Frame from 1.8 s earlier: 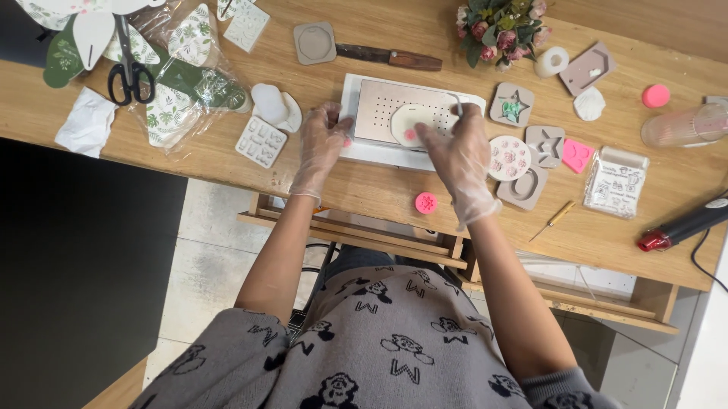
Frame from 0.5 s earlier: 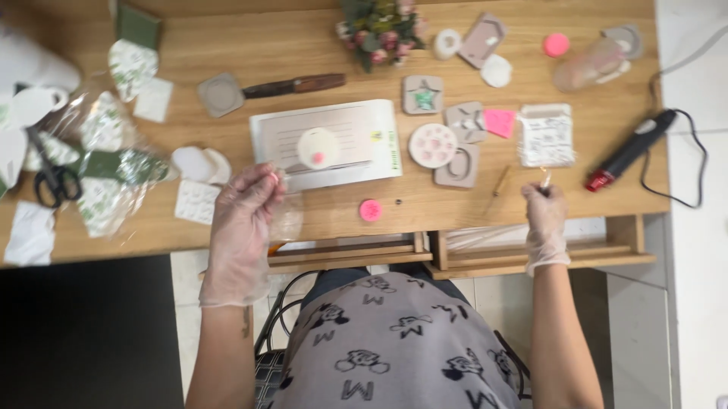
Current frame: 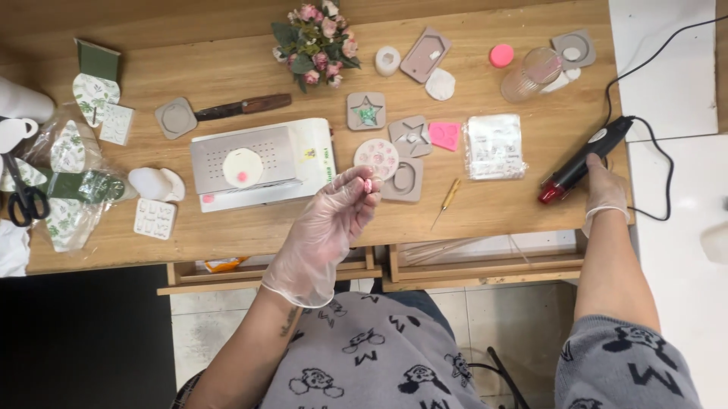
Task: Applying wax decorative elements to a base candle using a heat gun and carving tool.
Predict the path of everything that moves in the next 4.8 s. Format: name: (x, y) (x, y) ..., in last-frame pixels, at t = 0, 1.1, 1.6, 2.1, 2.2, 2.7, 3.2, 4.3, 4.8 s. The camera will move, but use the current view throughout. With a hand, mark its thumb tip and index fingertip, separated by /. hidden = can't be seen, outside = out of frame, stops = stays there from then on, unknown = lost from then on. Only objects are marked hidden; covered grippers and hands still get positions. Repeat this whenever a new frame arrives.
black heat gun with red nozzle: (587, 158) (630, 159) (418, 140) (295, 127) (295, 117) (262, 112) (257, 118) (467, 189) (469, 189)
small pink wax rose: (369, 185) (378, 220) hidden hidden hidden (157, 216) hidden hidden (232, 169)
left hand: (357, 183)/(367, 171) (364, 220)/(369, 203) (311, 244)/(310, 231) (213, 227)/(218, 215) (215, 221)/(219, 208) (215, 207)/(212, 195) (214, 190)/(215, 178) (262, 163)/(258, 168) (248, 143)/(265, 154)
right hand: (593, 157)/(598, 173) (691, 150)/(628, 127) (496, 103)/(441, 90) (334, 94)/(343, 97) (330, 83)/(344, 79) (283, 78)/(297, 60) (271, 85)/(291, 59) (550, 191)/(529, 176) (550, 185)/(529, 170)

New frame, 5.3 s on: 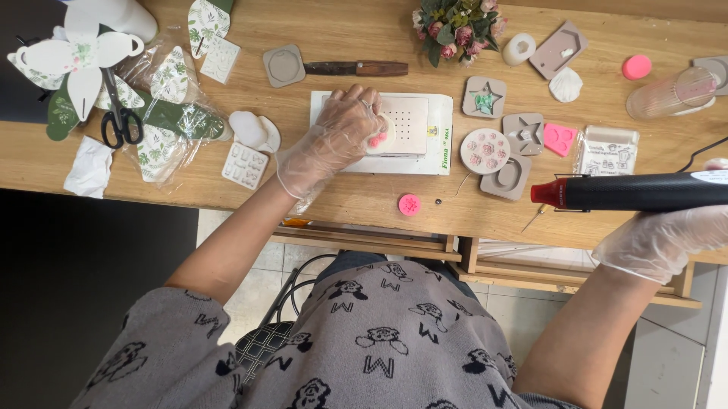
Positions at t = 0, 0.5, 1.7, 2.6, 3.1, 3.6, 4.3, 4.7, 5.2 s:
black heat gun with red nozzle: (637, 191) (637, 189) (578, 136) (440, 81) (438, 81) (565, 84) (635, 144) stops
larger pink wax rose: hidden hidden (311, 155) (287, 155) (283, 147) (324, 127) (377, 119) (375, 120) hidden
left hand: (372, 119)/(379, 130) (366, 127)/(377, 138) (320, 157)/(315, 148) (290, 159)/(282, 147) (280, 149)/(274, 140) (327, 128)/(325, 113) (381, 117)/(385, 114) (354, 121)/(374, 110) (359, 134)/(383, 114)
right hand: outside/(709, 190) outside/(711, 176) (678, 126)/(665, 106) (465, 48)/(496, 22) (462, 50)/(489, 27) (661, 46)/(639, 56) outside outside/(724, 135) outside/(720, 135)

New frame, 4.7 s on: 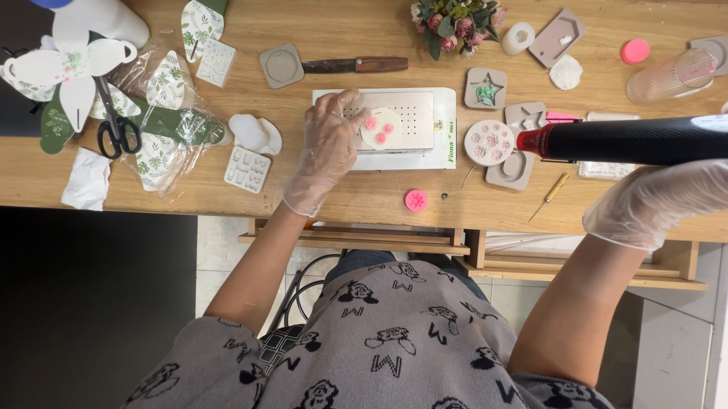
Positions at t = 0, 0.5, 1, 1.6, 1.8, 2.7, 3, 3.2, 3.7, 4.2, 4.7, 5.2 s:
black heat gun with red nozzle: (631, 140) (631, 140) (635, 143) (659, 192) (690, 241) (647, 208) (648, 203) (662, 208) outside (601, 148) (587, 168) (529, 145)
left hand: (350, 125)/(370, 113) (355, 137)/(379, 116) (351, 140)/(376, 119) (315, 155)/(313, 124) (345, 176)/(346, 149) (508, 246)/(511, 219) (505, 259)/(510, 233) (501, 256)/(504, 232) (403, 157)/(361, 118) (541, 222)/(517, 144) (556, 213)/(533, 181) (545, 177)/(542, 116)
right hand: outside/(720, 129) outside/(716, 128) outside/(692, 139) outside/(727, 168) outside (694, 167)/(669, 184) (647, 175)/(663, 190) (676, 183)/(669, 184) outside (701, 132)/(672, 93) (661, 146)/(629, 128) (580, 139)/(572, 112)

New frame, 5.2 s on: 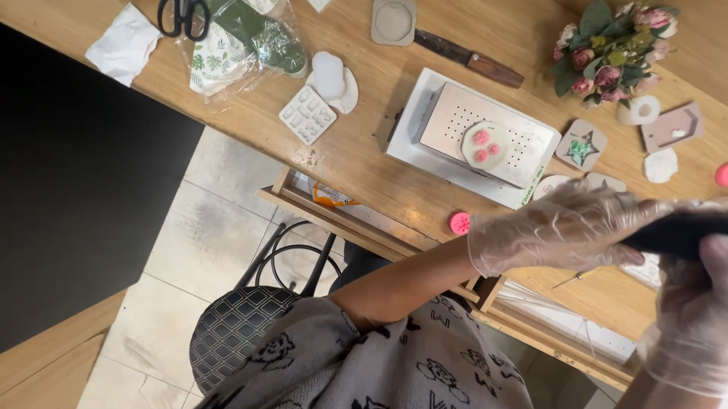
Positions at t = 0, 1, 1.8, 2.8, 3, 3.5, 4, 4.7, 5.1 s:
black heat gun with red nozzle: (680, 235) (675, 178) (676, 313) (674, 280) stops
metal tweezers: hidden hidden hidden hidden hidden (641, 195) (566, 149) (585, 149) (583, 135)
left hand: (636, 259)/(672, 200) (514, 177)/(501, 95) (651, 337)/(659, 265) (639, 294)/(650, 263) (573, 271)/(583, 241) (494, 201)/(498, 176) (456, 151)/(454, 131) (497, 178)/(475, 114) (484, 173)/(491, 117)
right hand: (717, 245)/(712, 212) (723, 164)/outside outside outside/(707, 281) outside (655, 184)/(649, 185) (556, 163)/(561, 151) (576, 157)/(578, 154) (571, 142)/(572, 139)

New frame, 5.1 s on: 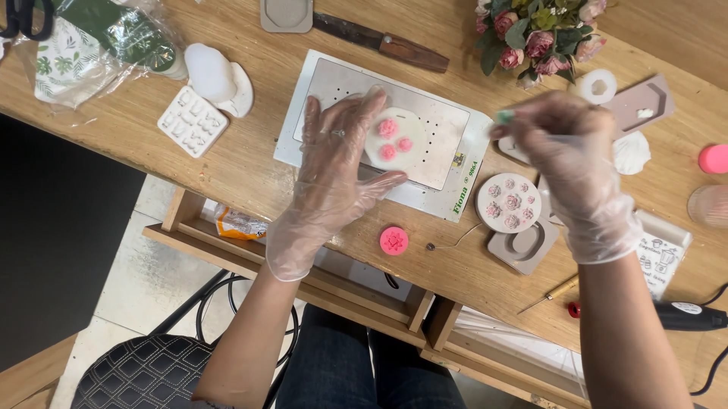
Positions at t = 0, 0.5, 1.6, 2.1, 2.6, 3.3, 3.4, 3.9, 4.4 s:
metal tweezers: (526, 118) (454, 99) (436, 88) (579, 78) (538, 137) (539, 118) (549, 114) (460, 107) (362, 87)
green wax leaf: (504, 116) (430, 120) (410, 127) stops
green wax leaf: hidden hidden hidden hidden hidden hidden hidden (435, 121) (379, 130)
left hand: (405, 180)/(384, 94) (414, 179)/(387, 91) (415, 180)/(383, 92) (413, 179)/(386, 93) (414, 179)/(389, 94) (414, 182)/(384, 93) (412, 184)/(384, 93) (412, 185)/(380, 88) (372, 153)/(352, 106)
right hand: (511, 130)/(510, 124) (442, 123)/(440, 107) (421, 126)/(424, 113) (536, 83)/(540, 90) (531, 149)/(534, 132) (521, 137)/(522, 131) (531, 132)/(530, 129) (443, 119)/(440, 111) (371, 116)/(393, 124)

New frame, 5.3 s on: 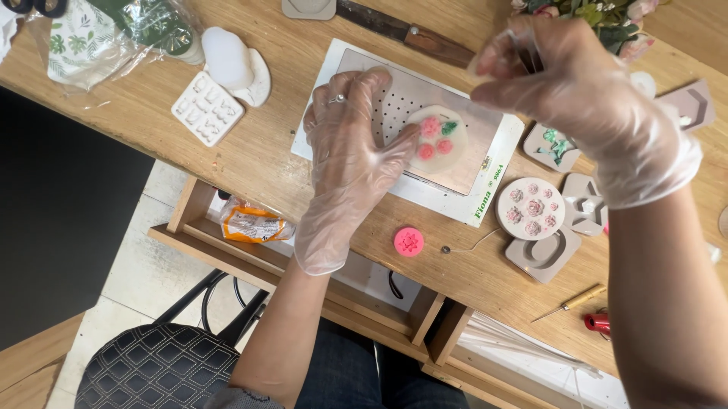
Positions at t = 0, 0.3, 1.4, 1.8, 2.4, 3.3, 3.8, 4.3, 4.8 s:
black heat gun with red nozzle: (599, 323) (599, 323) (599, 323) (599, 323) (599, 323) (599, 323) (599, 323) (599, 323) outside
metal tweezers: (518, 57) (529, 101) (551, 122) (608, 190) hidden hidden (607, 187) stops
green star-shaped wax leaf: hidden hidden hidden hidden hidden (601, 146) (618, 297) (568, 286) (590, 298)
left hand: (432, 128)/(392, 79) (403, 127)/(400, 116) (419, 136)/(410, 116) (413, 124)/(412, 103) (403, 121)/(406, 96) (474, 191)/(474, 167) (602, 302)/(613, 284) (573, 276)/(572, 269) (572, 276)/(588, 285)
right hand: (481, 99)/(482, 82) (487, 116)/(486, 106) (535, 127)/(534, 114) (603, 211)/(601, 193) (545, 150)/(544, 140) (600, 149)/(601, 143) (617, 313)/(631, 304) (694, 315)/(700, 345) outside

